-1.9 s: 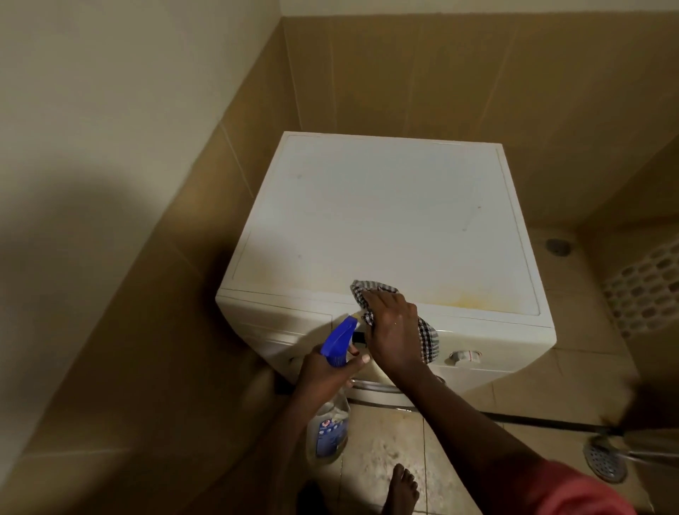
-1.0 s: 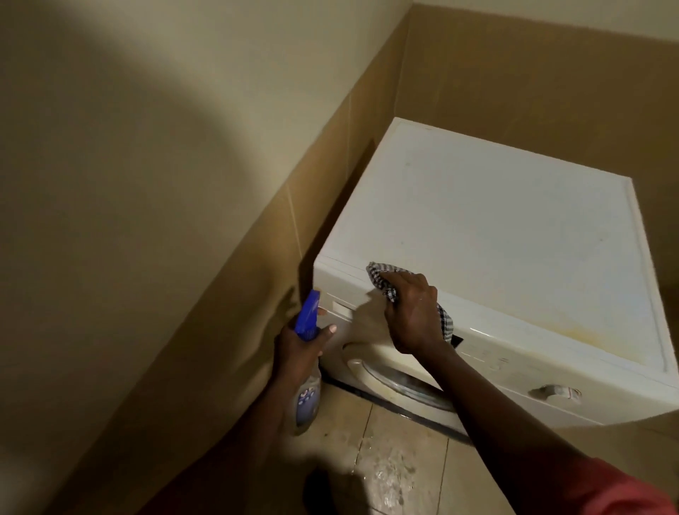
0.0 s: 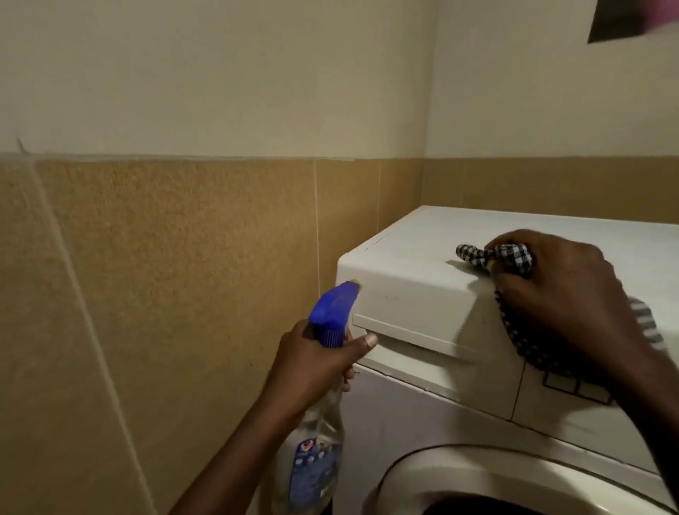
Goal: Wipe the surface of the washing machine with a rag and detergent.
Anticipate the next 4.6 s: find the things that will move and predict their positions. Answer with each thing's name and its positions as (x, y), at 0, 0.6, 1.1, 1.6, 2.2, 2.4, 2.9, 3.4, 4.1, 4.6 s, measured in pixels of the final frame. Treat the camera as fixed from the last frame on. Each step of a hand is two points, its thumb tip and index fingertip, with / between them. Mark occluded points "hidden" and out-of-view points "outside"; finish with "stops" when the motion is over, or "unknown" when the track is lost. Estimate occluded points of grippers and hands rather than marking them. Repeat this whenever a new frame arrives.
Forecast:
clear spray bottle with blue nozzle: (316, 419) (299, 454) (273, 454) (277, 471) (337, 456) (380, 447) (393, 491) (317, 464) (311, 457) (299, 450)
black and white checkered rag: (541, 313) (441, 322) (390, 352) (421, 367) (584, 319) (590, 323) (574, 343) (496, 396) (415, 321) (397, 306)
left hand: (372, 336)/(352, 342) (357, 379)/(343, 369) (323, 365)/(315, 367) (336, 383)/(329, 378) (400, 378)/(383, 370) (454, 364)/(427, 357) (473, 433)/(445, 413) (378, 390)/(362, 374) (361, 372)/(354, 367) (347, 363)/(339, 358)
right hand: (496, 267)/(484, 251) (405, 327)/(389, 285) (348, 364)/(328, 342) (384, 372)/(363, 350) (566, 289)/(532, 251) (569, 293)/(534, 248) (547, 327)/(526, 280) (451, 364)/(423, 343) (372, 307)/(357, 288) (358, 283)/(344, 264)

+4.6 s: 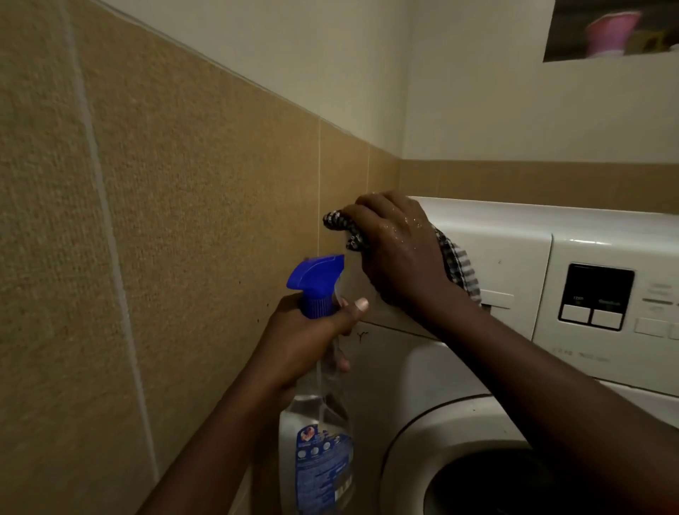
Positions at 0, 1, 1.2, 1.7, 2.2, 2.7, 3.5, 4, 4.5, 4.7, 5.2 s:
clear spray bottle with blue nozzle: (316, 398) (320, 406) (341, 413) (398, 448) (335, 412) (337, 427) (394, 415) (496, 396) (604, 437) (565, 455) (491, 411)
black and white checkered rag: (408, 255) (463, 363) (481, 372) (540, 382) (469, 355) (489, 369) (556, 404) outside outside outside (636, 385)
left hand: (366, 302)/(354, 304) (379, 310)/(362, 321) (409, 323)/(386, 327) (472, 368)/(441, 357) (398, 329)/(376, 335) (406, 338)/(385, 350) (472, 332)/(440, 338) (604, 305)/(547, 309) outside/(669, 350) (675, 381)/(601, 366) (563, 328)/(513, 322)
right hand: (368, 233)/(354, 214) (430, 373)/(398, 327) (445, 375)/(414, 341) (530, 401)/(503, 329) (433, 338)/(406, 307) (455, 360)/(430, 325) (515, 371)/(488, 348) outside outside outside (572, 345)/(545, 320)

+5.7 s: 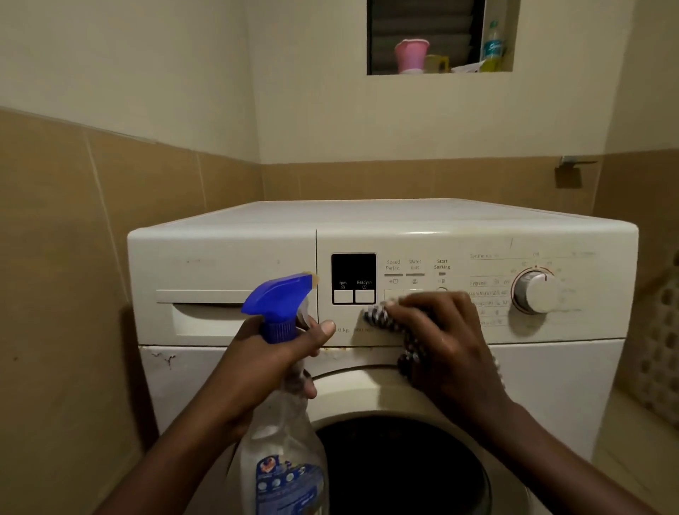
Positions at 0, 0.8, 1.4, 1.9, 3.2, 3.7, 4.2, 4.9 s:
clear spray bottle with blue nozzle: (280, 414) (285, 409) (397, 385) (434, 409) (400, 391) (462, 381) (516, 364) (467, 411)
black and white checkered rag: (419, 342) (415, 323) (540, 338) (562, 307) (468, 268) (651, 257) outside (598, 315)
left hand: (332, 327)/(318, 330) (337, 320)/(322, 327) (469, 298)/(448, 296) (510, 328)/(478, 330) (474, 312)/(438, 310) (549, 293)/(512, 295) (631, 289)/(578, 293) (557, 338)/(510, 334)
right hand: (417, 334)/(394, 299) (422, 308)/(396, 279) (546, 325)/(538, 283) (570, 290)/(574, 246) (481, 256)/(472, 219) outside outside (611, 314)/(626, 274)

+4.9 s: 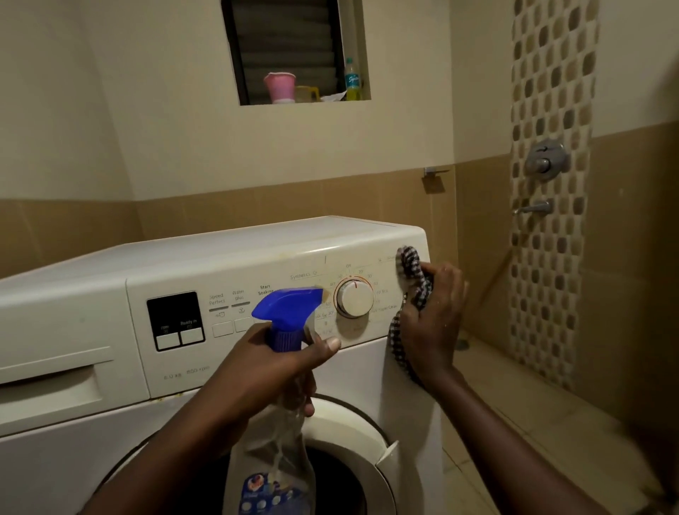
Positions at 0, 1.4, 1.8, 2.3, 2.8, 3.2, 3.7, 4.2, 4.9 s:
clear spray bottle with blue nozzle: (274, 430) (246, 439) (254, 438) (295, 429) (284, 433) (256, 435) (252, 439) (233, 454) (236, 458)
black and white checkered rag: (408, 308) (357, 292) (398, 340) (390, 378) (354, 333) (364, 331) (358, 368) (349, 314) (367, 375)
left hand: (341, 343)/(322, 345) (301, 350)/(293, 351) (310, 348)/(299, 352) (359, 337)/(338, 343) (333, 342)/(318, 351) (306, 341)/(295, 347) (302, 347)/(290, 352) (287, 359)/(277, 361) (287, 370)/(278, 370)
right hand: (416, 305)/(421, 271) (356, 280)/(335, 262) (405, 335)/(402, 301) (398, 372)/(390, 341) (364, 315)/(364, 289) (329, 320)/(325, 312) (372, 342)/(371, 328) (331, 283)/(328, 266) (378, 319)/(372, 312)

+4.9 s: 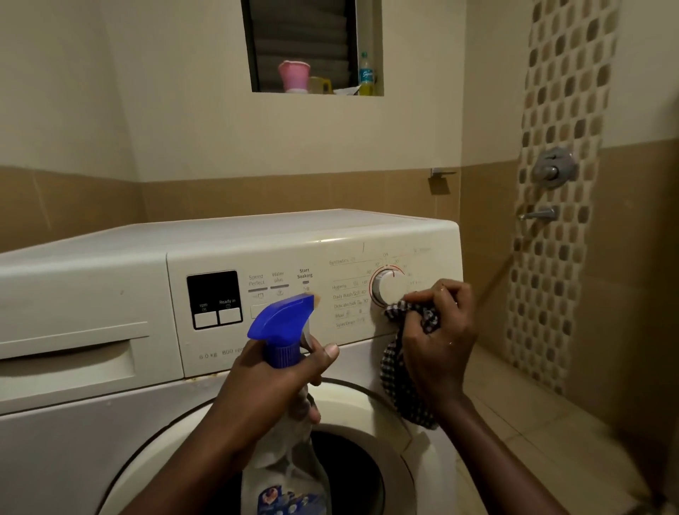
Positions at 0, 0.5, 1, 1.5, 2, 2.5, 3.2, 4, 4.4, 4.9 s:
clear spray bottle with blue nozzle: (283, 435) (265, 442) (266, 453) (257, 451) (274, 453) (302, 439) (501, 264) outside outside outside
black and white checkered rag: (403, 361) (395, 340) (418, 314) (424, 359) (369, 357) (432, 368) (603, 198) outside outside outside
left hand: (337, 350)/(319, 352) (323, 355)/(308, 356) (327, 359)/(310, 358) (320, 360)/(304, 354) (330, 362)/(315, 366) (362, 353)/(347, 353) (547, 203)/(526, 198) outside outside outside
right hand: (415, 307)/(410, 299) (397, 310)/(395, 300) (415, 258)/(408, 254) (420, 317)/(416, 316) (386, 330)/(380, 325) (444, 329)/(435, 322) (598, 217)/(585, 199) outside outside outside

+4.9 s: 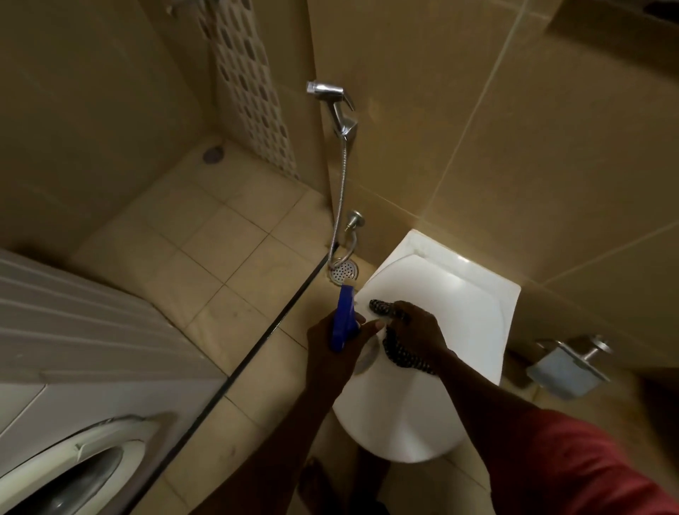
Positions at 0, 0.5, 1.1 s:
clear spray bottle with blue nozzle: (355, 340) (348, 346) (383, 358)
black and white checkered rag: (401, 338) (401, 335) (415, 340)
left hand: (374, 331)/(361, 330) (352, 356)/(346, 336) (425, 383)/(381, 337)
right hand: (392, 319)/(389, 308) (427, 327)/(424, 321) (453, 329)/(457, 323)

